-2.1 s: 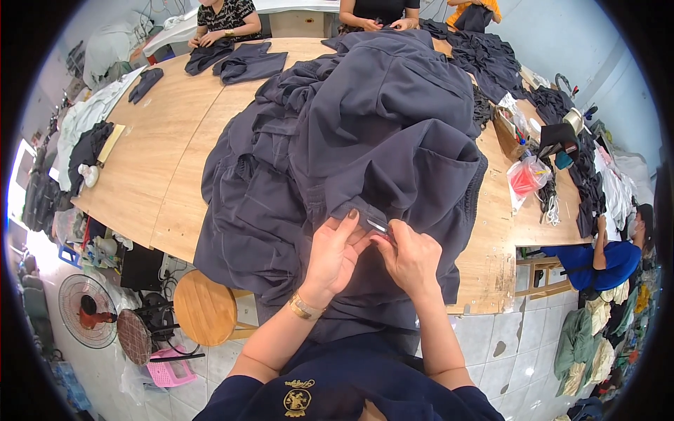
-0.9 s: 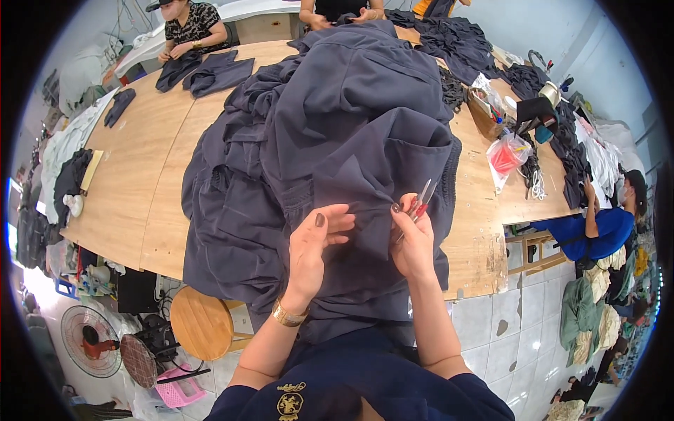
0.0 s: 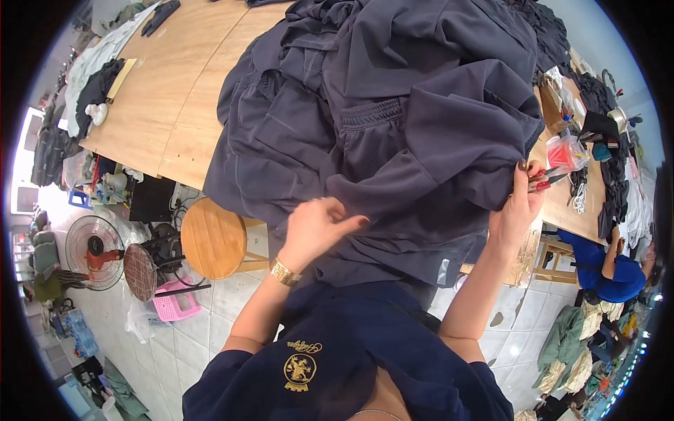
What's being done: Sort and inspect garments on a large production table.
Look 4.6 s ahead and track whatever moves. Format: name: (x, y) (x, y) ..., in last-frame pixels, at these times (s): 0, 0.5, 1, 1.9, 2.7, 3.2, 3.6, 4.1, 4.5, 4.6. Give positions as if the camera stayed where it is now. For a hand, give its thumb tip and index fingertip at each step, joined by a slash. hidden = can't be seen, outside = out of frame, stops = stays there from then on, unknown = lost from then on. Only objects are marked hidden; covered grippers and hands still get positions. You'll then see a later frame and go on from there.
dark gray elastic-waist shorts: (442, 163) (421, 156) (397, 143) (444, 143) (409, 160) (405, 130) (396, 130) (359, 208) (359, 220) (359, 221)
red-handled thread snips: (543, 179) (535, 159) (442, 164) (465, 156) (531, 205) (518, 185) (532, 200) (434, 188) (375, 184) (374, 183)
left hand: (358, 216)/(336, 216) (306, 141)/(341, 135) (354, 148)/(399, 150) (395, 158)/(394, 132) (393, 220)/(379, 206) (486, 190)/(499, 157) (472, 208)/(479, 174) (351, 166)/(342, 150) (360, 176)/(348, 166) (359, 175)/(348, 169)
right hand: (521, 163)/(526, 169) (510, 142)/(517, 151) (412, 168)/(435, 162) (452, 158)/(448, 151) (522, 189)/(521, 186) (511, 175)/(514, 167) (500, 188)/(502, 174) (400, 155)/(394, 158) (373, 190)/(380, 190) (368, 191)/(379, 190)

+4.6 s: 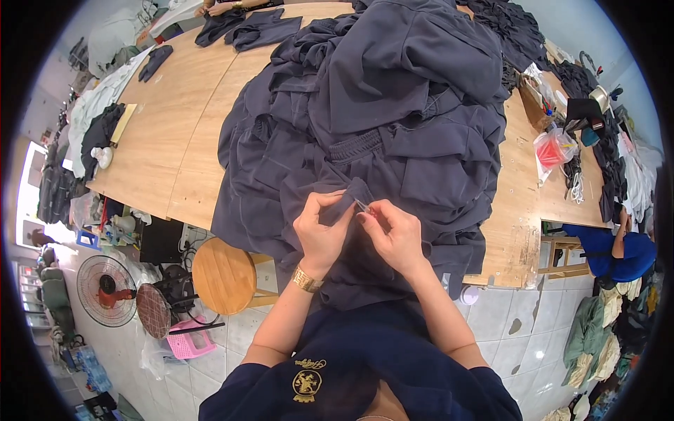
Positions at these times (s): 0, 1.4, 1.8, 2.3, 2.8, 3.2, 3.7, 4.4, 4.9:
dark gray elastic-waist shorts: (356, 244) (349, 231) (355, 214) (381, 201) (388, 209) (389, 202) (392, 200) (397, 201) (398, 204)
red-handled thread snips: (365, 208) (430, 242) (526, 218) (475, 159) (478, 158) (476, 160) (475, 161) (439, 165) (427, 178)
left hand: (351, 202)/(340, 198) (298, 174)/(286, 176) (217, 96)/(190, 100) (414, 172)/(406, 151) (404, 162)/(407, 147) (384, 187)/(388, 176) (406, 163)/(409, 148) (401, 164)/(403, 154) (400, 165)/(403, 153)
right hand: (361, 216)/(371, 214) (412, 244)/(419, 234) (502, 242)/(494, 224) (456, 156)/(457, 159) (457, 155)/(457, 159) (457, 154)/(457, 157) (455, 157)/(455, 160) (427, 168)/(439, 173) (419, 178)/(433, 184)

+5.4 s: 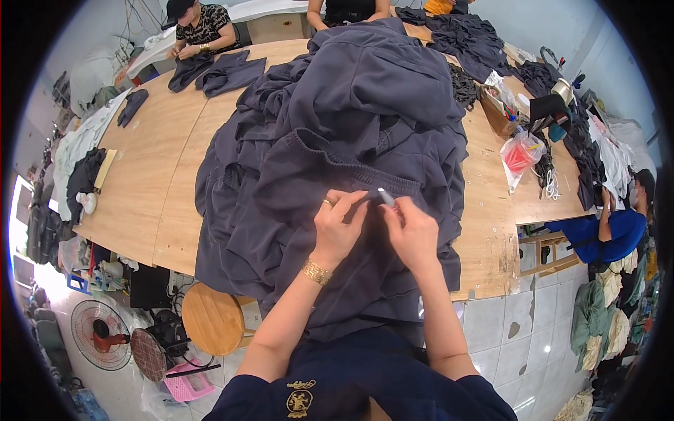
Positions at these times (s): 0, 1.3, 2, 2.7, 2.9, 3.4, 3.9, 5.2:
dark gray elastic-waist shorts: (363, 242) (319, 280) (305, 189) (293, 191) (280, 198) (334, 230) (326, 253) (324, 270)
red-handled thread snips: (391, 202) hidden (456, 183) (403, 203) (393, 216) (463, 238) hidden (355, 235)
left hand: (359, 203)/(359, 192) (149, 245)/(152, 254) (252, 203)/(249, 191) (355, 221)/(335, 196) (339, 216)/(332, 197) (316, 216)/(322, 199) (299, 238)/(279, 218) (315, 211)/(319, 198)
right hand: (387, 208)/(399, 211) (568, 172)/(567, 167) (431, 174)/(425, 173) (379, 202)/(390, 206) (375, 213)/(384, 213) (446, 265)/(432, 235) (380, 178)/(384, 182) (334, 225)/(339, 215)

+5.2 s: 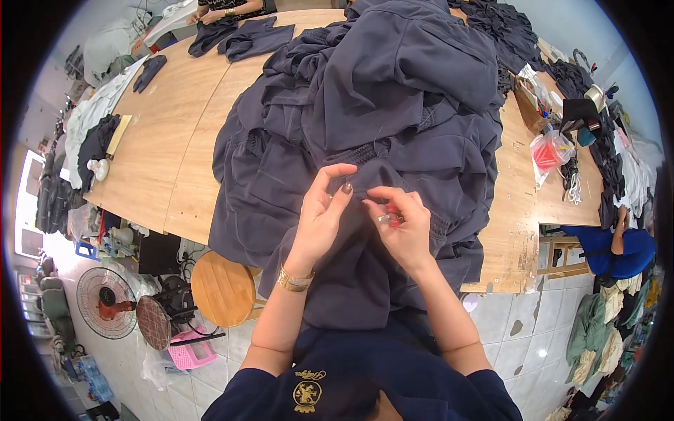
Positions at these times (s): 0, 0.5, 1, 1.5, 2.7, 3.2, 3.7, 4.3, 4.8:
dark gray elastic-waist shorts: (353, 253) (361, 246) (360, 247) (353, 257) (348, 253) (344, 267) (357, 276) (362, 269) (359, 266)
red-handled thread snips: (390, 218) (477, 211) (449, 230) (403, 291) (558, 241) (530, 239) (430, 228) (434, 213) (429, 208)
left hand: (350, 189)/(354, 175) (332, 181)/(328, 167) (298, 198)/(297, 195) (337, 222)/(324, 233) (346, 235)/(359, 239) (335, 273)/(332, 283) (364, 219)/(363, 207) (368, 223)/(368, 229) (358, 210)/(367, 215)
right hand: (368, 205)/(375, 195) (457, 190)/(446, 191) (430, 228)/(438, 221) (401, 273)/(399, 264) (545, 225)/(544, 225) (518, 229)/(517, 226) (402, 244)/(418, 245) (402, 227)/(423, 223) (397, 217)/(414, 217)

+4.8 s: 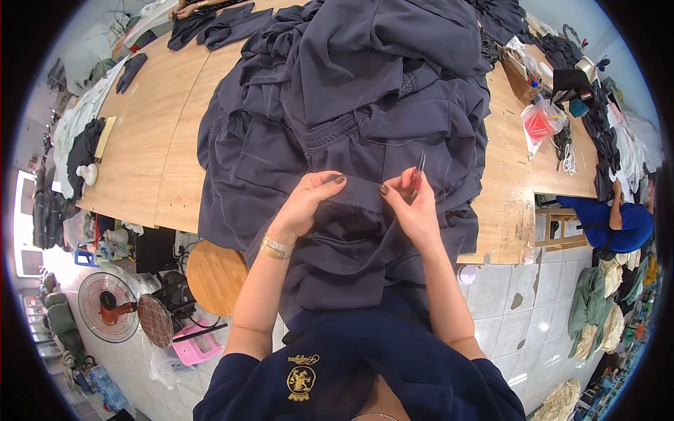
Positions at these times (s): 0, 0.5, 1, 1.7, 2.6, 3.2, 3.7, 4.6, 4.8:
dark gray elastic-waist shorts: (348, 240) (348, 238) (345, 240) (346, 242) (348, 243) (349, 245) (340, 241) (379, 214) (374, 213)
red-handled thread snips: (417, 176) (398, 188) (382, 202) (382, 201) (403, 200) (402, 199) (422, 214) hidden hidden
left hand: (342, 182)/(352, 187) (342, 176)/(349, 177) (346, 182)/(354, 186) (352, 185)/(359, 190) (368, 197)/(360, 168) (366, 193)/(356, 164) (301, 223)/(298, 222) (276, 185)/(304, 188) (281, 183)/(310, 180)
right hand: (384, 187)/(402, 186) (384, 192)/(398, 197) (374, 209)/(392, 205) (377, 211)/(391, 204) (379, 197)/(379, 181) (377, 197)/(382, 182) (414, 214)/(420, 213) (469, 187)/(461, 177) (476, 192)/(469, 181)

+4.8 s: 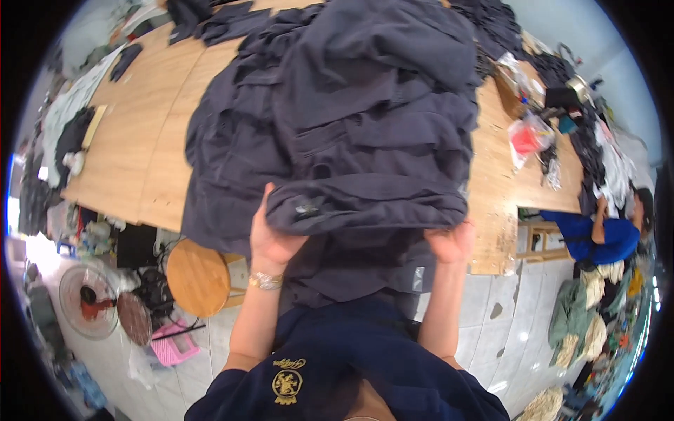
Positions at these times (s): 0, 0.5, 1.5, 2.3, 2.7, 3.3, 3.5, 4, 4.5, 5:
dark gray elastic-waist shorts: (358, 221) (367, 212) (373, 225) (371, 230) (365, 234) (382, 238) (380, 233) (376, 222) (375, 215) (372, 208)
left hand: (266, 186)/(296, 185) (278, 181)/(314, 169) (301, 176)/(283, 156) (377, 195)/(374, 183) (297, 180)/(301, 185) (342, 221)/(348, 225) (325, 194)/(343, 193) (306, 188)/(338, 186) (301, 192)/(308, 167) (335, 212)/(299, 166)
right hand: (459, 204)/(453, 193) (458, 203)/(445, 189) (452, 198)/(438, 185) (445, 196)/(427, 188) (456, 202)/(442, 189) (457, 206)/(446, 192) (455, 209)/(446, 191) (459, 208)/(449, 192) (456, 205)/(450, 188) (448, 209)/(446, 189)

